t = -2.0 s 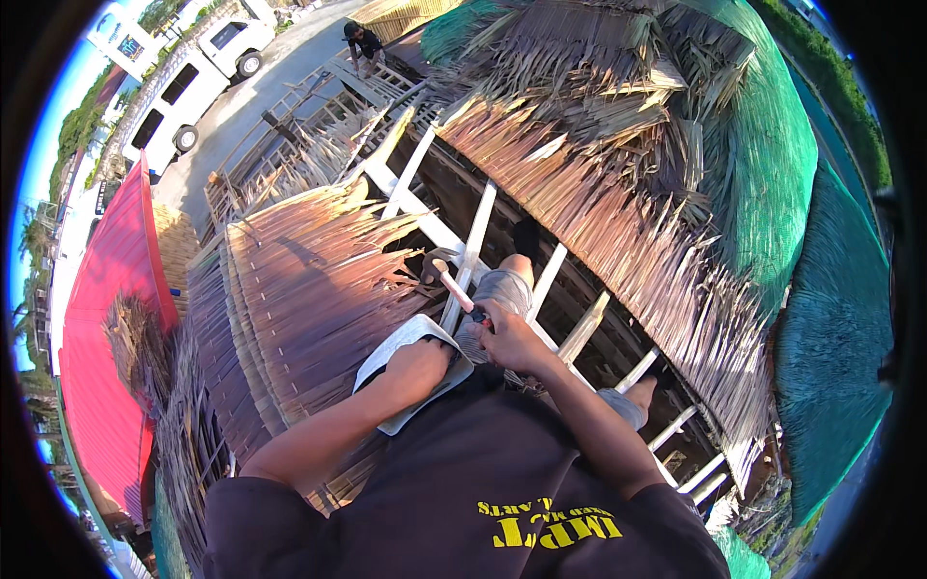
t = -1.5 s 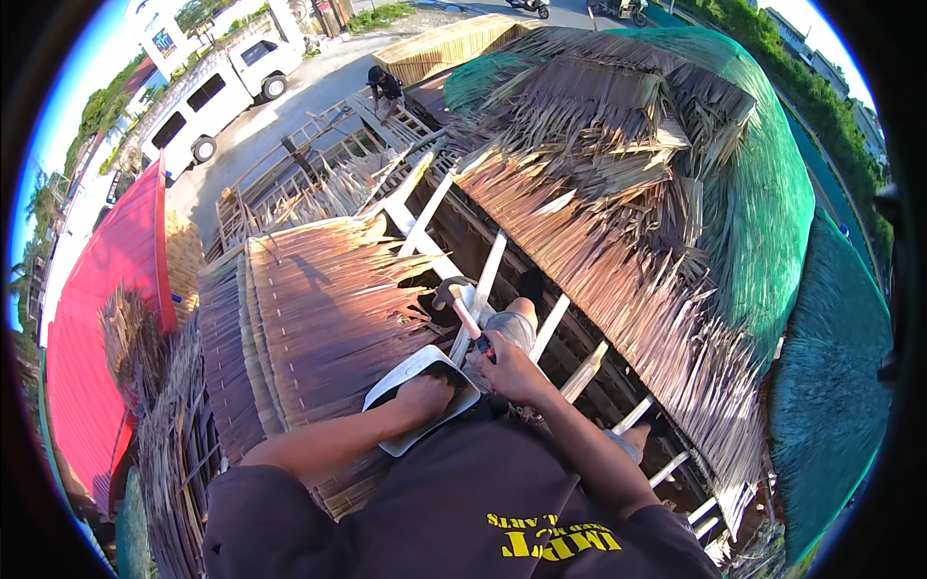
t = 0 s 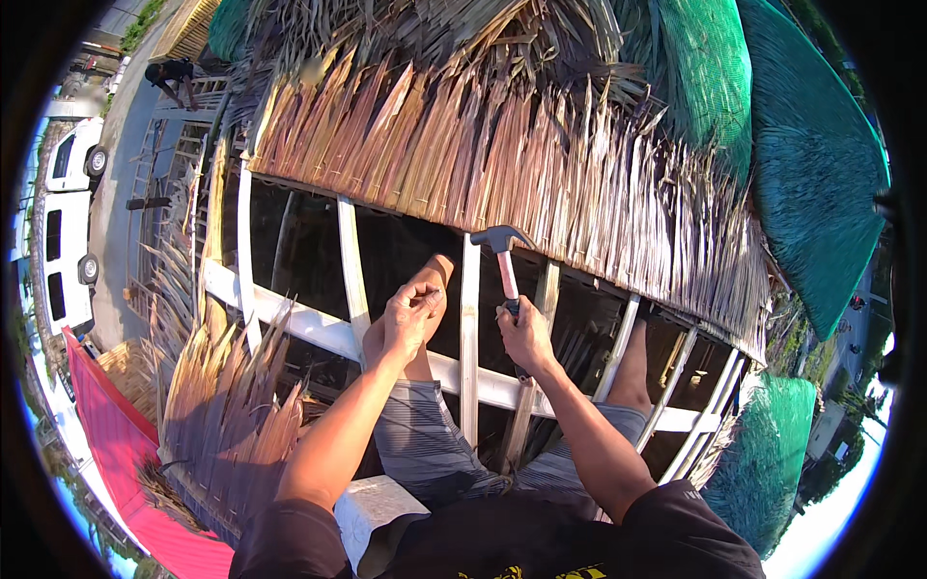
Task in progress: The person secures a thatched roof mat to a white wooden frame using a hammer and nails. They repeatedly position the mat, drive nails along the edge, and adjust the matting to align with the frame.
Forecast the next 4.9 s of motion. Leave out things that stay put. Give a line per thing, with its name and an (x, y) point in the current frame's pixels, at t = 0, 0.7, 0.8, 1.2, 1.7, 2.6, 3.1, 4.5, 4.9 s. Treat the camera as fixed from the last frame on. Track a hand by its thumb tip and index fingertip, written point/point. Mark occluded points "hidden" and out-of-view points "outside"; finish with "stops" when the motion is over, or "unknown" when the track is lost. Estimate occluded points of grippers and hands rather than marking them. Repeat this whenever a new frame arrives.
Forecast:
claw hammer: (507, 272) (505, 256) (504, 256) (499, 259) (506, 253) (497, 259) (543, 267) (410, 215) (383, 195)
left hand: (438, 294)/(436, 290) (436, 218)/(431, 219) (435, 218)/(429, 219) (431, 222)/(427, 223) (470, 238)/(467, 231) (442, 217)/(435, 220) (436, 221)/(429, 224) (402, 249)/(407, 239) (344, 201)/(341, 194)
right hand: (500, 311)/(509, 316) (504, 283)/(514, 288) (503, 283)/(514, 287) (501, 286)/(512, 288) (502, 277)/(513, 278) (495, 288)/(505, 290) (510, 273)/(520, 273) (402, 240)/(413, 248) (386, 224)/(400, 224)

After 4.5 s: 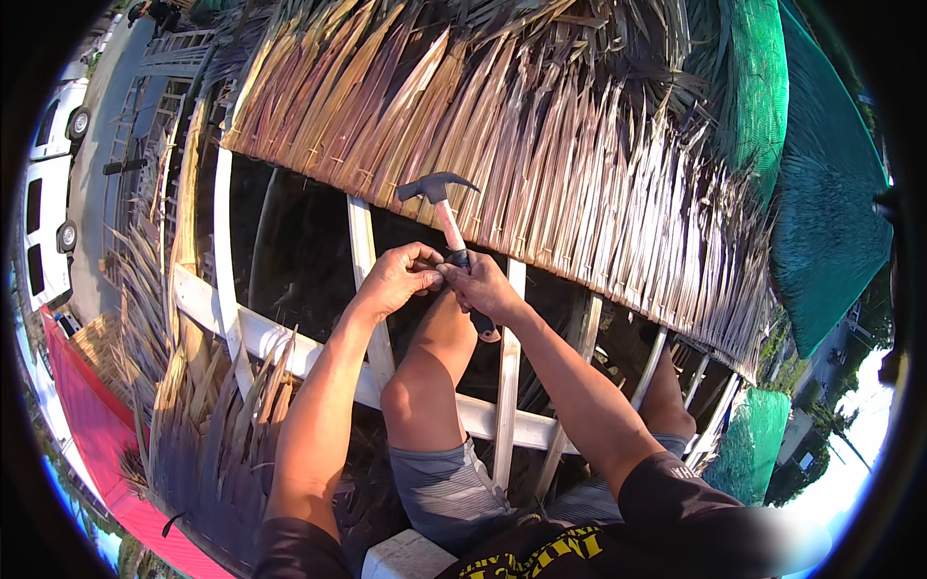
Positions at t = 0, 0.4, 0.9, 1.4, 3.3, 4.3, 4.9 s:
claw hammer: (450, 232) (409, 196) (383, 204) (402, 211) (249, 135) (226, 119) (209, 108)
left hand: (437, 275)/(442, 261) (355, 196)/(350, 187) (362, 194)/(359, 189) (333, 173)/(314, 171) (226, 146)/(222, 144) (227, 152)/(224, 145) (225, 162)/(211, 154)
right hand: (439, 265)/(451, 274) (412, 235)/(430, 236) (400, 233)/(416, 228) (416, 244)/(430, 239) (261, 167)/(272, 150) (235, 166)/(242, 142) (232, 152)/(242, 141)

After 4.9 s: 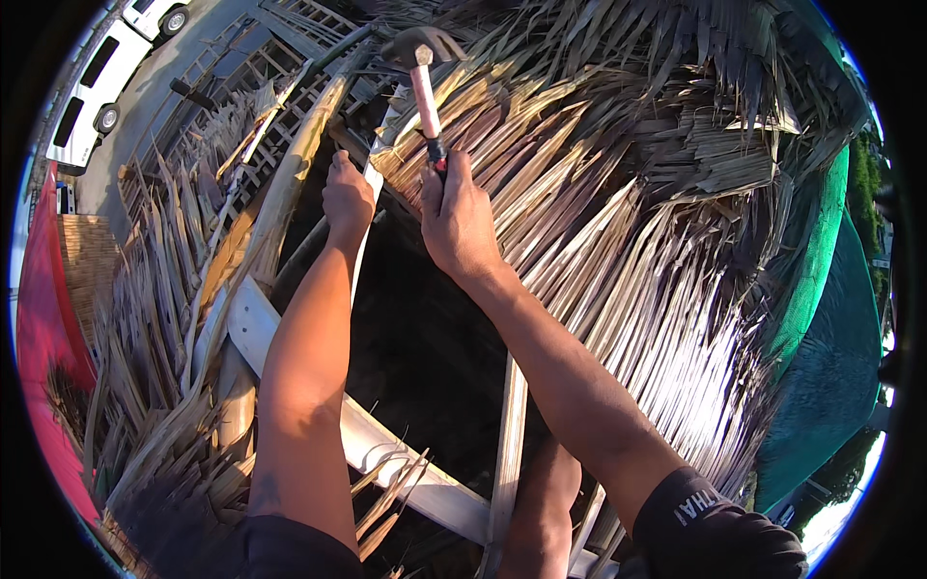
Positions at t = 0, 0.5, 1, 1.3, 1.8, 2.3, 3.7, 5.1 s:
claw hammer: (427, 107) (578, 354) outside outside outside outside (704, 540) (665, 473)
left hand: (358, 176)/(344, 154) (350, 281)/(345, 249) outside outside outside outside (685, 566)/(688, 560) (631, 429)/(620, 431)
right hand: (429, 189)/(446, 182) (578, 416)/(591, 390) outside outside outside outside (687, 563)/(687, 563) (654, 499)/(655, 504)

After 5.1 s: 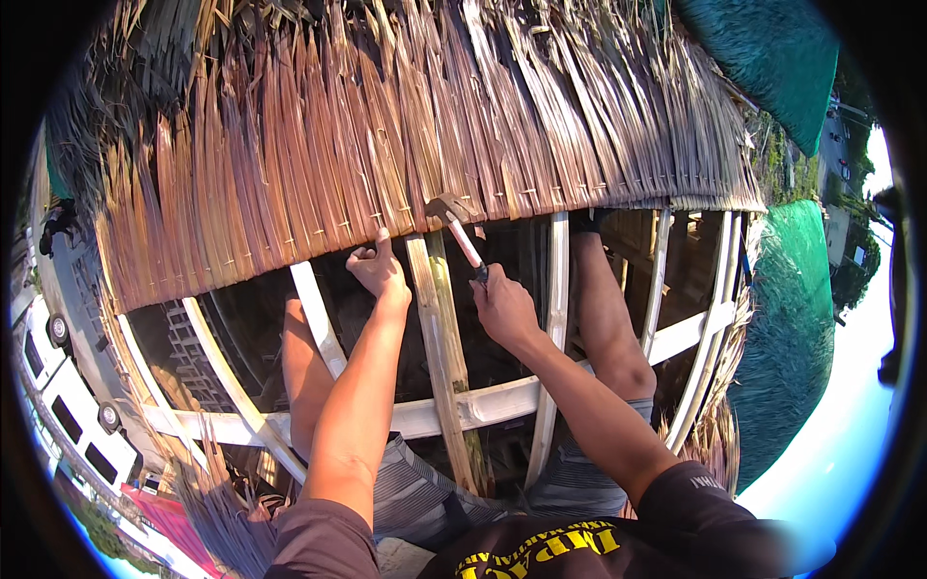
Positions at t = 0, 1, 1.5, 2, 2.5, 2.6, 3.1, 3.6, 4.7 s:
claw hammer: (463, 240) (447, 261) (580, 232) (597, 252) (584, 259) (580, 249) (633, 305) (571, 253) (690, 252)
left hand: (383, 228)/(377, 239) (378, 228)/(376, 236) (553, 278)/(553, 266) (556, 221)/(553, 214) (551, 222)/(547, 216) (552, 225)/(548, 218) (500, 211)/(491, 212) (503, 213)/(494, 215) (660, 214)/(658, 207)
right hand: (475, 283)/(492, 285) (467, 290)/(480, 285) (561, 268)/(564, 280) (587, 293)/(597, 294) (579, 289)/(589, 290) (580, 287)/(590, 290) (604, 297)/(616, 295) (570, 285)/(578, 283) (684, 277)/(686, 275)

